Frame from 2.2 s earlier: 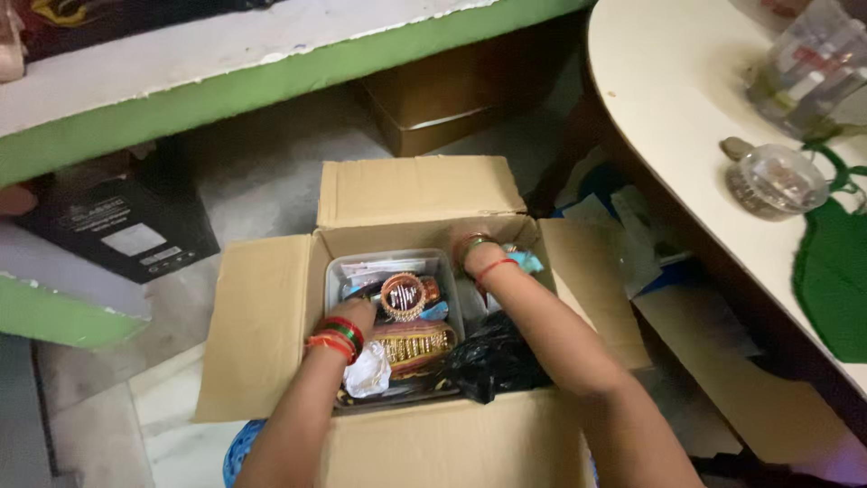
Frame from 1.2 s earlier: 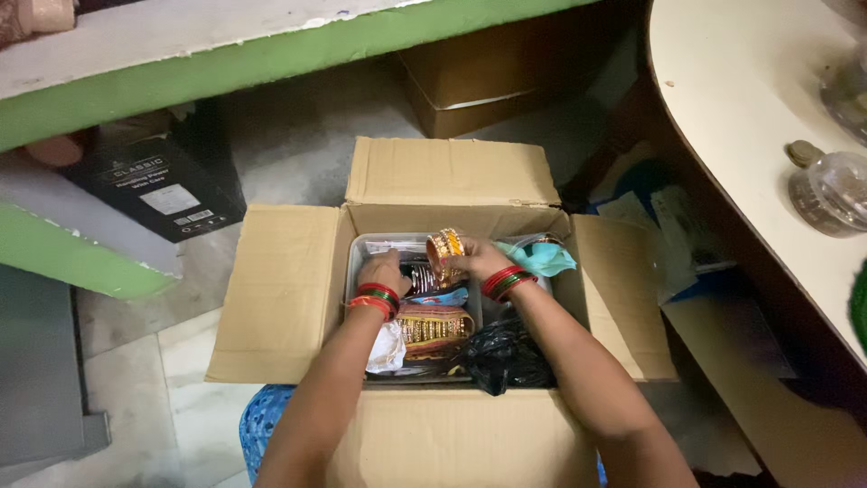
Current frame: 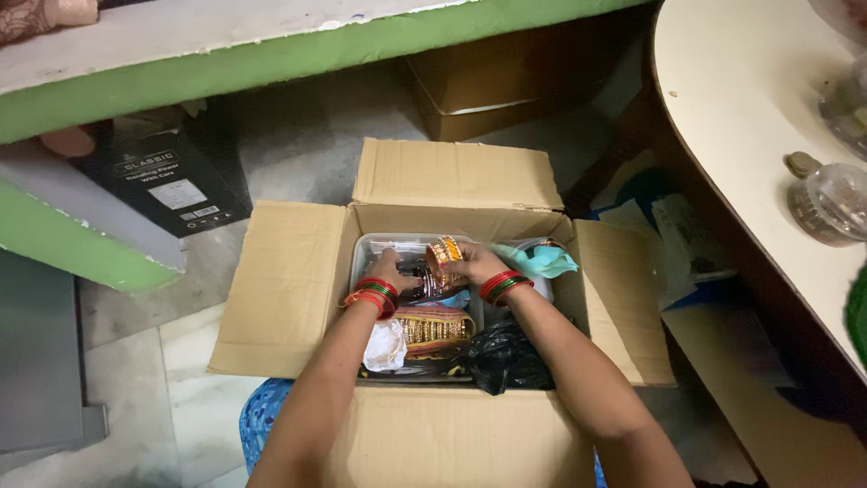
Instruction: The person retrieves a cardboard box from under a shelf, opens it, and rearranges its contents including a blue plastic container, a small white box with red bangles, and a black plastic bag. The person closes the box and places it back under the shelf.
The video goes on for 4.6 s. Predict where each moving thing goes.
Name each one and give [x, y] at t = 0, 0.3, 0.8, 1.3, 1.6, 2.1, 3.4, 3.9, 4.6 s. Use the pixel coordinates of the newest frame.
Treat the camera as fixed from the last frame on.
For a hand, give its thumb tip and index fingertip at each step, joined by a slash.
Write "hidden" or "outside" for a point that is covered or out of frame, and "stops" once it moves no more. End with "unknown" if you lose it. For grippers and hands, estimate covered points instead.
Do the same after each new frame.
orange and gold bangle stack: [444, 256] [445, 256] [448, 253] [449, 248] [444, 257] [465, 232] [447, 245] [424, 273] [406, 281]
green and black striped bangle: hidden hidden hidden [421, 310] [424, 335] [422, 341] stops
left hand: [420, 283]/[394, 253] [422, 275]/[394, 249] [413, 257]/[391, 238] [436, 323]/[415, 302] [447, 368]/[447, 358] [382, 289]/[385, 293] [381, 291]/[381, 287] [388, 249]/[390, 252] [390, 254]/[393, 249]
right hand: [444, 266]/[438, 258] [445, 265]/[440, 256] [447, 261]/[443, 250] [447, 262]/[444, 249] [445, 269]/[440, 258] [464, 249]/[462, 233] [449, 254]/[444, 245] [429, 276]/[424, 267] [419, 286]/[424, 262]

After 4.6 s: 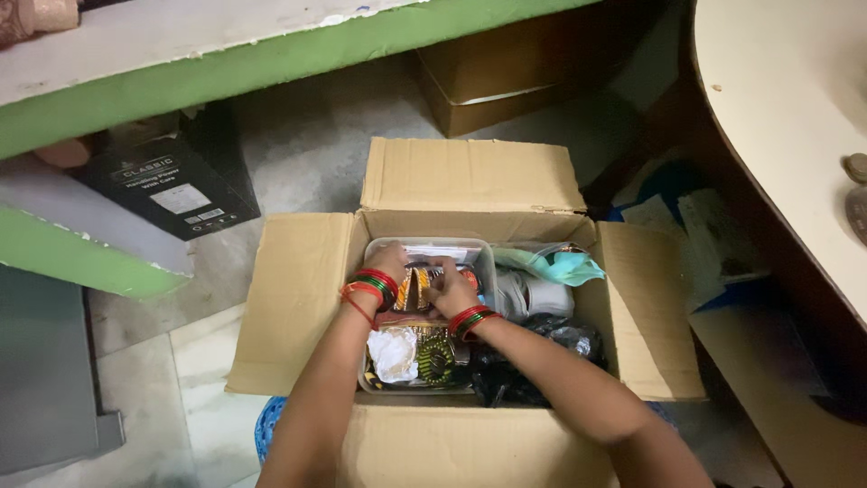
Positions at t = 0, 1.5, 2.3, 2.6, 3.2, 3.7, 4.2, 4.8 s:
orange and gold bangle stack: [415, 289] [404, 274] stops
black plastic bag: [549, 355] [549, 355] [549, 355] [549, 355] [545, 341] [542, 306] [499, 276] [501, 288]
left hand: [398, 261]/[401, 255] [409, 236]/[400, 229] [403, 237]/[396, 227] [404, 240]/[398, 232] [411, 243]/[404, 235] [510, 337]/[517, 258] [493, 293]/[473, 232] [496, 309]/[489, 269]
right hand: [428, 294]/[434, 269] [554, 258]/[569, 255] [698, 242]/[719, 221] [548, 327]/[553, 284] [546, 310]/[534, 292] [545, 279]/[547, 246] [501, 318]/[506, 255] [506, 315]/[504, 249]

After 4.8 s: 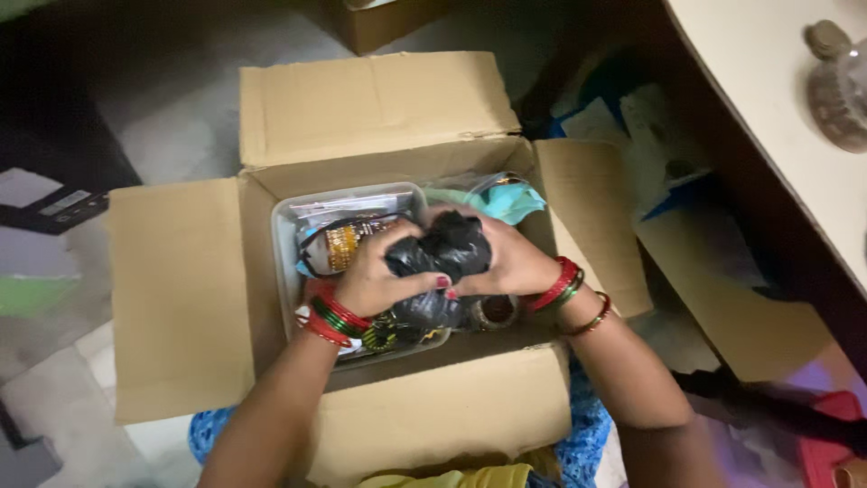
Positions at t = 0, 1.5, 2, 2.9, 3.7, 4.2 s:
black plastic bag: [442, 260] [515, 296] [514, 336] stops
small white bangle box: [660, 140] [660, 140] [629, 183] [627, 159] [403, 275] [428, 283]
left hand: [442, 281]/[429, 237] [363, 203]/[365, 208] [359, 208]/[362, 212] [323, 187]/[346, 196] [325, 270]/[362, 213] [334, 271]/[383, 227]
right hand: [452, 290]/[439, 215] [481, 336]/[500, 317] [621, 185]/[638, 175] [629, 201]/[651, 183] [462, 295]/[488, 243] [519, 235]/[508, 229]

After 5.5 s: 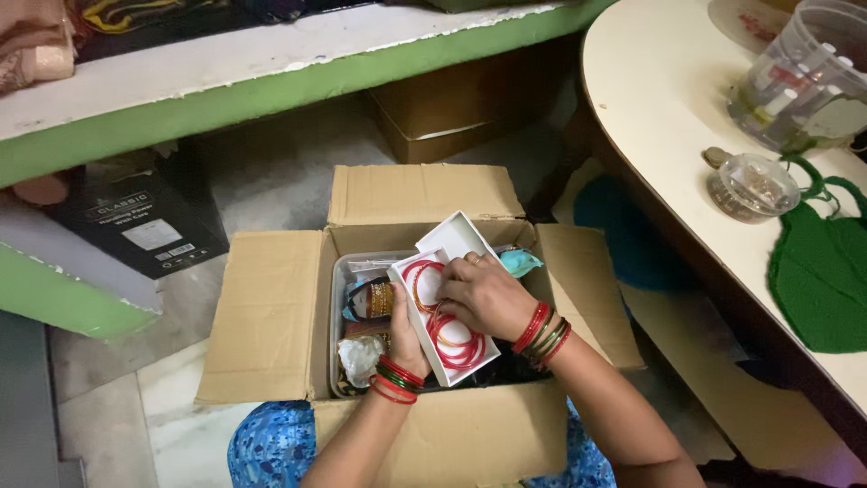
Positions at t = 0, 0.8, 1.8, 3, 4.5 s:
small white bangle box: [444, 301] [387, 277] [315, 270] [373, 301] [365, 300]
thin gold bangles: [442, 312] [474, 254] hidden hidden hidden
red bangle set: [457, 343] [457, 343] [457, 343] [363, 350] [408, 286]
left hand: [393, 283]/[433, 265] [322, 279]/[354, 250] [252, 297]/[281, 257] [312, 300]/[357, 270] [302, 296]/[343, 270]
right hand: [444, 311]/[441, 300] [483, 257]/[478, 240] [379, 297]/[388, 283] [382, 328]/[383, 309] [461, 251]/[427, 237]

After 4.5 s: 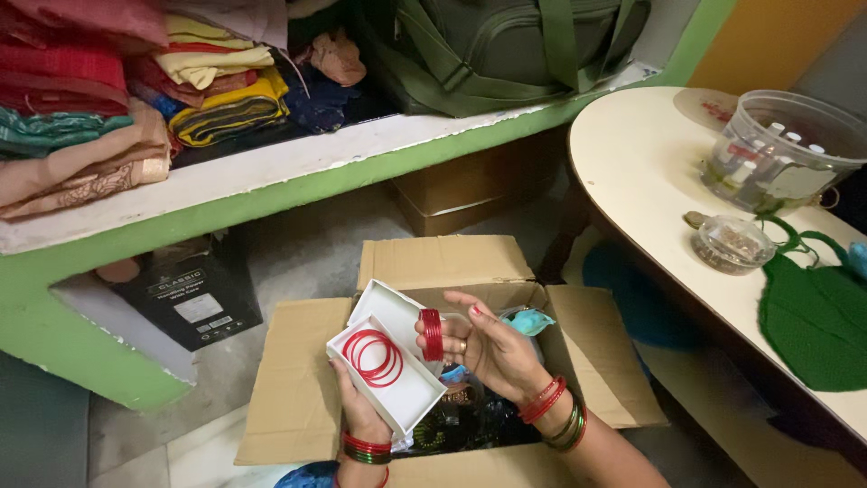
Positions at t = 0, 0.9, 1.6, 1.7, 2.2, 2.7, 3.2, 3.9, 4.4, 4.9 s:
small white bangle box: [389, 359] [393, 360] [388, 359] [391, 356] [406, 361] [408, 361] [412, 364] [403, 371] [411, 363] [408, 363]
red bangle set: [431, 335] [465, 309] [485, 292] [473, 285] [430, 316] [386, 347] [389, 345] [408, 322] [387, 352] [380, 353]
red bangle set: [373, 358] [373, 358] [373, 358] [373, 358] [385, 360] [372, 347] [375, 349] [389, 344] [378, 358] [375, 359]
left hand: [331, 360]/[367, 333] [331, 363]/[366, 336] [325, 360]/[354, 332] [331, 356]/[364, 330] [345, 357]/[382, 332] [349, 357]/[390, 337] [352, 357]/[393, 338] [355, 362]/[391, 338] [354, 357]/[394, 334] [351, 358]/[387, 333]
right hand: [474, 306]/[443, 296] [507, 290]/[478, 273] [459, 316]/[450, 308] [457, 314]/[451, 307] [401, 350]/[397, 344] [385, 384]/[381, 377] [381, 382]/[378, 370] [400, 343]/[396, 303] [393, 380]/[364, 365] [396, 371]/[364, 359]

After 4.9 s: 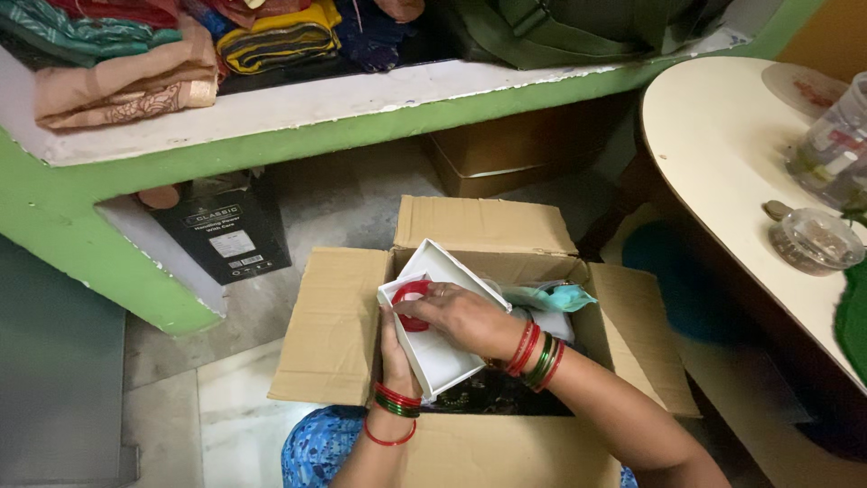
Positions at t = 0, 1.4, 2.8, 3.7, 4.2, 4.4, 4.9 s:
black plastic bag: [522, 396] [522, 396] [522, 396] [522, 396] [522, 396] [522, 396] [567, 365]
small white bangle box: [439, 319] [432, 314] [426, 327] [474, 275] [599, 277] [604, 283] [594, 287]
red bangle set: [412, 309] [432, 350] hidden hidden hidden hidden hidden
left hand: [383, 306]/[420, 286] [371, 308]/[422, 287] [373, 312]/[426, 290] [401, 304]/[416, 291] [448, 290]/[449, 286] [483, 326]/[480, 315] [550, 398]/[552, 372]
right hand: [431, 324]/[401, 307] [446, 379]/[443, 367] [434, 395]/[429, 328] [520, 291]/[514, 282] [645, 303]/[627, 293] [652, 307]/[637, 296] [642, 313]/[626, 302]

